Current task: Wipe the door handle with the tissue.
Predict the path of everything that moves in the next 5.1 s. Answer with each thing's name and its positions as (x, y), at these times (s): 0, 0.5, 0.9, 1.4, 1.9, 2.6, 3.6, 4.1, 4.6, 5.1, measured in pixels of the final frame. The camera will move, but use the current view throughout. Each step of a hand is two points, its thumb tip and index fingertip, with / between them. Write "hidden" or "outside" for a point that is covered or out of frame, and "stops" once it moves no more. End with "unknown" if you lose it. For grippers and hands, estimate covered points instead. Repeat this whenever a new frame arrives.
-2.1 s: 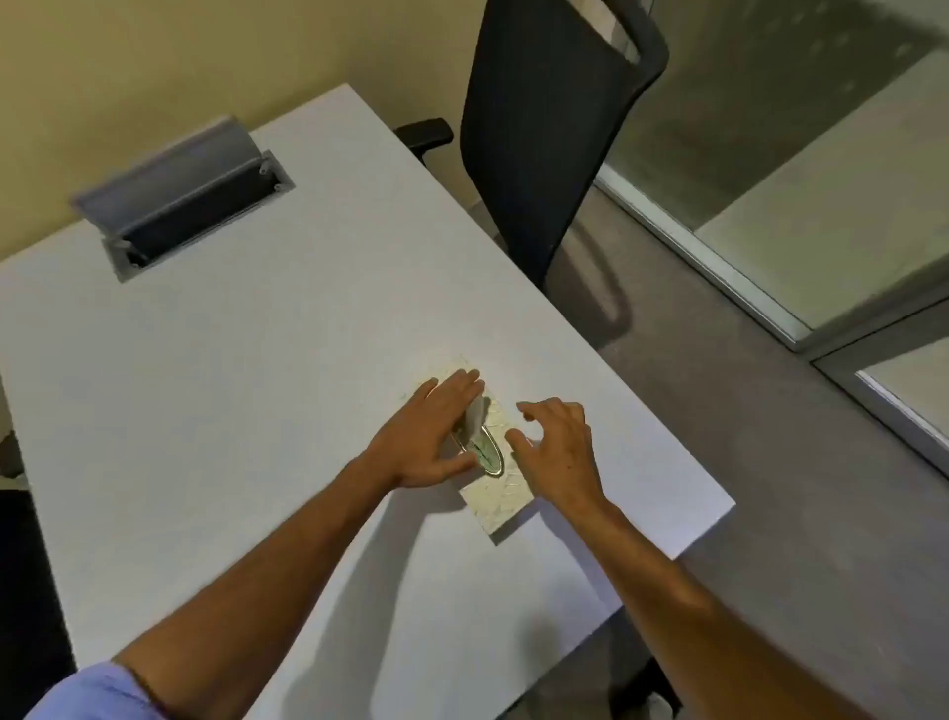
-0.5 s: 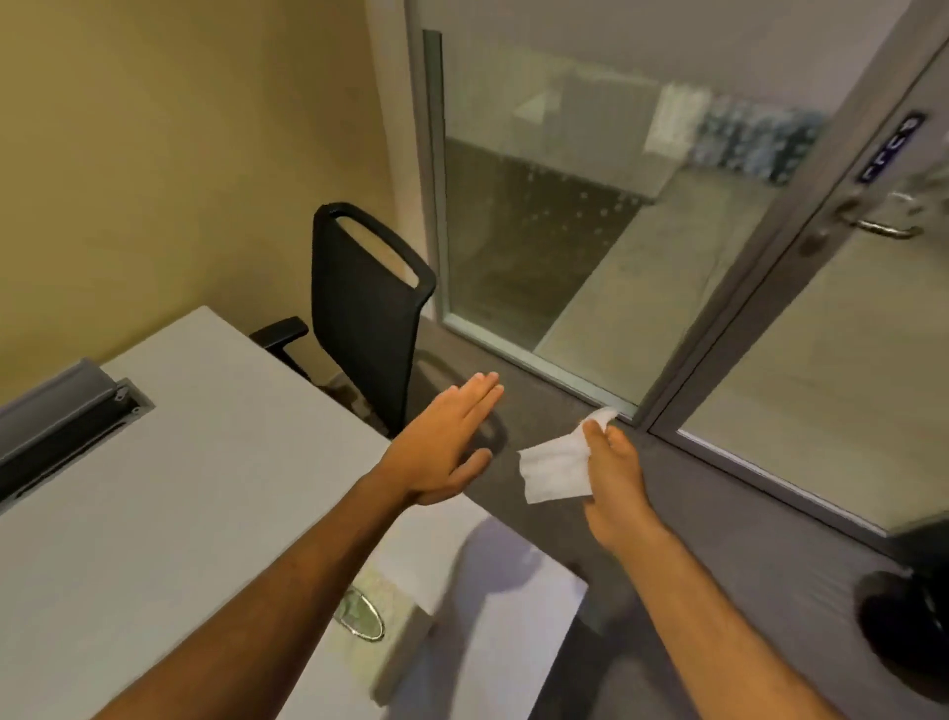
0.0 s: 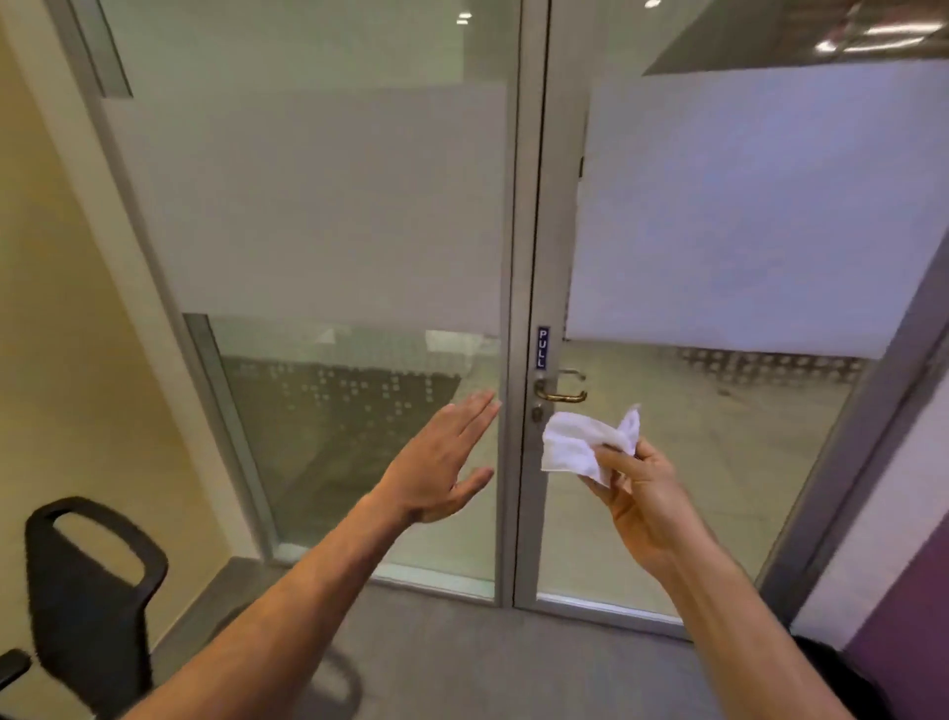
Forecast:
white paper tissue: (584, 442) (678, 367) (616, 373) (592, 367) (584, 377) (571, 392) (553, 375) (534, 381) (557, 379) (587, 387)
left hand: (493, 464)/(494, 402) (593, 365)/(615, 322) (570, 321)/(587, 299) (580, 316)/(595, 290) (581, 318)/(595, 290) (581, 319)/(594, 292) stops
right hand: (594, 458)/(591, 434) (684, 371)/(678, 366) (624, 380)/(622, 374) (600, 378)/(594, 383) (589, 381)/(587, 394) (580, 408)/(575, 398) (563, 399)/(552, 391) (545, 381)/(545, 382) (584, 399)/(567, 388) (599, 387)/(589, 386)

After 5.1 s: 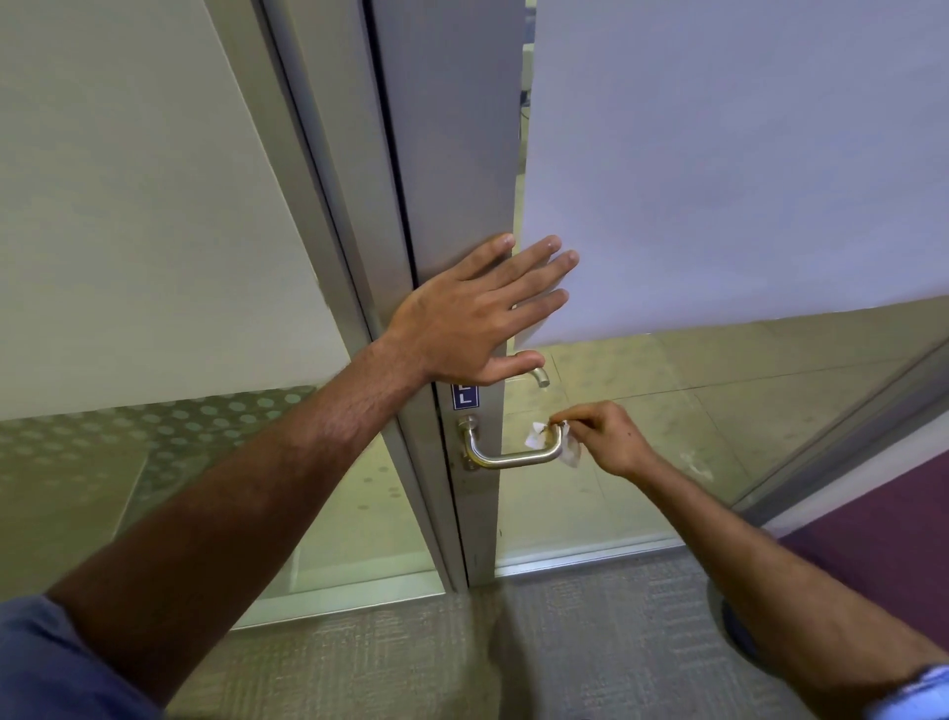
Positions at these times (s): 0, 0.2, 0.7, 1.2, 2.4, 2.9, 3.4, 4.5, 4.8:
white paper tissue: (555, 439) (555, 445) (473, 459) (530, 466) (482, 481) (563, 433) (481, 464) (559, 430) (560, 432)
left hand: (546, 343)/(551, 273) (549, 344)/(552, 275) (549, 344)/(546, 281) (546, 346)/(541, 288) (548, 345)/(535, 290) (548, 345)/(535, 290) (551, 348)/(532, 294) stops
right hand: (573, 428)/(553, 426) (566, 448)/(552, 431) (465, 469)/(455, 452) (527, 460)/(526, 456) (512, 481)/(493, 469) (574, 433)/(556, 444) (469, 471)/(463, 453) (568, 438)/(554, 446) (555, 430)/(552, 447)

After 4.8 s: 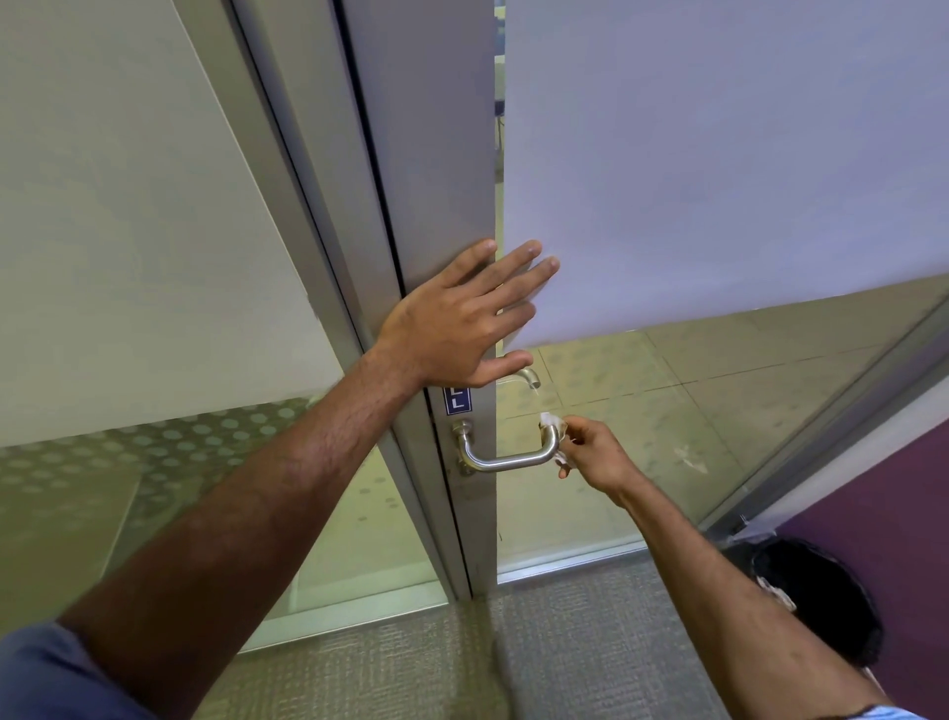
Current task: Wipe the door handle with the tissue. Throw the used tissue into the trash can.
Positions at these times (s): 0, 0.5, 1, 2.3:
white paper tissue: (553, 430) (569, 456) (681, 452) (841, 600)
left hand: (535, 344)/(513, 298) (534, 344)/(515, 297) (617, 389)/(629, 312) (822, 584)/(808, 554)
right hand: (548, 429)/(546, 446) (575, 461)/(560, 463) (679, 440)/(674, 440) (834, 599)/(835, 598)

